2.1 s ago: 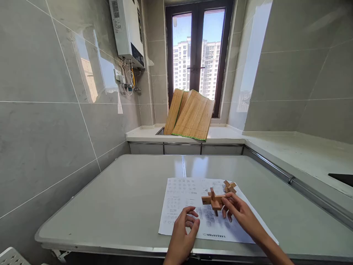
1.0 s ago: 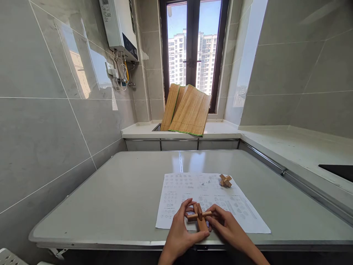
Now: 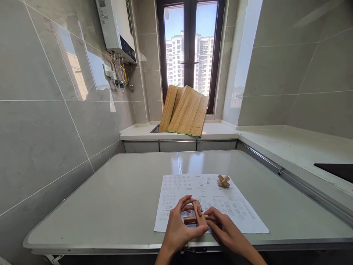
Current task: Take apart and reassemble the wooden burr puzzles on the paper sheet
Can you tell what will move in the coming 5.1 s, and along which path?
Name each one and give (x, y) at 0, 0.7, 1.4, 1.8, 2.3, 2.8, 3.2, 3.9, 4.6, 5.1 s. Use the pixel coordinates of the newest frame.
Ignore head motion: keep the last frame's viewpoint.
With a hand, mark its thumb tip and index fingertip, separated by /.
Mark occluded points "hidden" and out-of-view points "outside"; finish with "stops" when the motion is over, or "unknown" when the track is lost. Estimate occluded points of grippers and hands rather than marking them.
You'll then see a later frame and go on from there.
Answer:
reddish notched wooden slat: (199, 216) (168, 185) (168, 188) stops
reddish notched wooden slat: (196, 219) (200, 209) (204, 203) (205, 204) (205, 209) stops
reddish wooden slat with long slot: (199, 211) (204, 211) (207, 205) (206, 204) (210, 212) (212, 213) (215, 213) stops
left hand: (205, 230)/(193, 196) (174, 190)/(165, 177) (177, 188)/(173, 177) (202, 199)/(202, 202) (202, 203)/(204, 207) (203, 202)/(204, 206) (202, 201)/(203, 204) (202, 200)/(204, 204) (202, 201)/(203, 205) (203, 203)/(204, 207)
right hand: (206, 221)/(204, 222) (211, 211)/(210, 215) (214, 206)/(213, 210) (214, 207)/(214, 210) (216, 216)/(208, 206) (213, 216)/(211, 209) (214, 211)/(212, 209) (218, 207)/(213, 208) (219, 210)/(213, 210) (218, 211)/(213, 213)

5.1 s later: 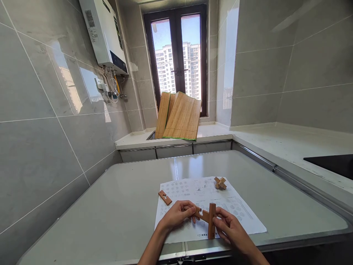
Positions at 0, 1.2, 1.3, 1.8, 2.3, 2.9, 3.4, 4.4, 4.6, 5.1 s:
reddish notched wooden slat: (202, 214) (199, 211) (199, 211) (198, 210) (190, 199) (169, 222) (166, 222) (164, 207) stops
reddish wooden slat with long slot: (212, 221) (208, 218) (208, 218) (208, 216) (218, 212) (182, 211) (165, 213) (164, 201) stops
left hand: (198, 210)/(200, 213) (195, 207)/(198, 211) (194, 207)/(197, 211) (193, 206)/(196, 210) (184, 196)/(185, 202) (162, 214)/(163, 220) (157, 216)/(156, 216) (159, 210)/(163, 201) (162, 217)/(164, 206) (160, 216)/(160, 212)
right hand: (213, 217)/(209, 219) (209, 218)/(207, 217) (209, 215)/(206, 217) (208, 212)/(202, 208) (217, 206)/(208, 203) (185, 208)/(185, 210) (171, 211)/(168, 214) (213, 215)/(210, 216) stops

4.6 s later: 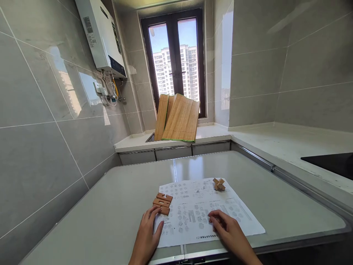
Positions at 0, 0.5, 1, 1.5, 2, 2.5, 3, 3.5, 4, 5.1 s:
pale notched wooden block: (219, 184) (219, 184) (219, 184) (219, 184) (219, 184) (219, 184) (217, 183) (187, 193) (191, 196) (191, 198)
pale notched wooden block: (220, 186) (220, 186) (220, 186) (220, 186) (220, 186) (220, 186) (218, 185) (186, 196) (190, 200) (190, 202)
pale notched wooden block: (217, 183) (217, 183) (217, 183) (217, 183) (217, 183) (217, 183) (214, 182) (185, 194) (189, 196) (189, 197)
left hand: (161, 220)/(162, 209) (158, 219)/(158, 214) (158, 220)/(160, 222) (158, 218)/(160, 220) (159, 220)/(160, 221) (159, 220)/(160, 222) (158, 220)/(159, 222) (192, 194)/(190, 188) (197, 204)/(191, 190) (197, 203)/(193, 195)
right hand: (210, 217)/(208, 218) (209, 217)/(209, 218) (210, 217)/(208, 219) (209, 217)/(208, 219) (210, 217)/(209, 218) (212, 205)/(212, 206) (215, 185)/(219, 187) (193, 196)/(193, 197) (193, 204)/(192, 202) (195, 208)/(192, 192)

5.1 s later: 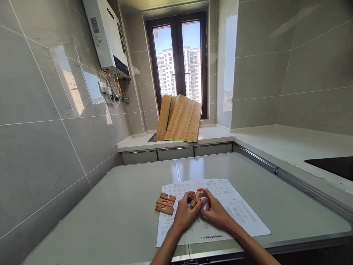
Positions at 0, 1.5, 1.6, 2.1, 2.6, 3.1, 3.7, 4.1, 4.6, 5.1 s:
pale notched wooden block: (196, 197) (195, 196) (196, 196) (202, 191) (205, 209) (204, 211) (204, 210) (191, 212) (165, 215) (163, 213)
pale notched wooden block: (195, 202) (196, 201) (197, 201) (199, 205) (199, 205) (198, 209) (199, 211) (187, 215) (162, 219) (161, 218)
pale notched wooden block: (193, 197) (193, 197) (193, 198) (188, 195) (190, 199) (193, 205) (196, 214) (183, 218) (161, 223) (159, 224)
left hand: (202, 202)/(198, 195) (200, 201)/(196, 191) (201, 202)/(197, 191) (194, 198)/(186, 186) (196, 205)/(190, 190) (205, 225)/(202, 199) (205, 220)/(204, 200) (193, 223)/(186, 200) (168, 220)/(157, 208) (156, 212)/(149, 208)
right hand: (200, 207)/(197, 192) (200, 202)/(196, 198) (201, 201)/(197, 198) (207, 191)/(205, 189) (205, 196)/(204, 199) (204, 198)/(205, 202) (202, 199)/(201, 201) (202, 200)/(201, 199) (203, 201)/(201, 204) (203, 202)/(201, 206)

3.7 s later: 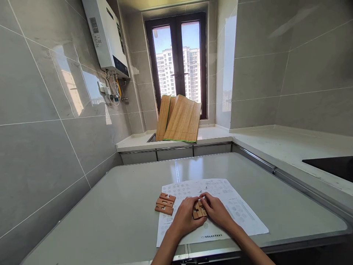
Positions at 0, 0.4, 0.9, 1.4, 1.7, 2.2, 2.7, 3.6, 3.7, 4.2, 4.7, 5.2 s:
reddish notched wooden slat: (168, 197) (168, 197) (168, 197) (168, 197) (168, 197) (168, 197) (168, 197) (168, 197) (168, 197) (170, 194) (174, 193) (183, 192)
reddish wooden slat with long slot: (165, 203) (165, 203) (165, 203) (165, 203) (165, 203) (165, 203) (165, 203) (165, 203) (165, 203) (171, 199) (175, 198) (188, 199)
pale notched wooden block: (203, 210) (190, 211) (164, 214) (163, 212) stops
pale notched wooden block: (199, 211) (186, 214) (161, 218) (161, 217) stops
pale notched wooden block: (195, 213) (182, 218) (160, 223) stops
left hand: (204, 220)/(203, 199) (192, 222)/(185, 200) (167, 219)/(156, 207) (156, 211)/(148, 207) (152, 213)/(149, 211) stops

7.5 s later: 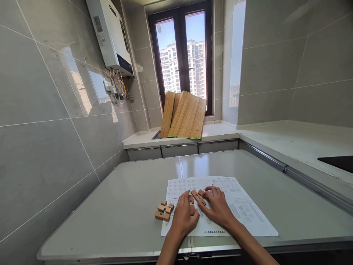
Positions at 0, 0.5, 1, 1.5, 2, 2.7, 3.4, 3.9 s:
reddish notched wooden slat: (191, 205) (192, 202) (193, 202) (195, 197) (196, 197) (194, 199) (194, 197) (196, 194)
reddish wooden slat with long slot: (199, 198) (199, 196) (200, 195) (199, 190) (199, 191) (198, 192) (202, 190) (197, 193)
left hand: (195, 211)/(192, 192) (192, 205)/(190, 194) (194, 204)/(193, 209) (194, 197)/(198, 208) (194, 197)/(198, 208) (195, 198)/(199, 207) stops
right hand: (200, 203)/(202, 196) (205, 199)/(205, 200) (204, 198)/(205, 200) (204, 195)/(204, 198) (203, 197)/(204, 199) (203, 200)/(203, 199) (206, 197)/(204, 196) (204, 199)/(201, 200)

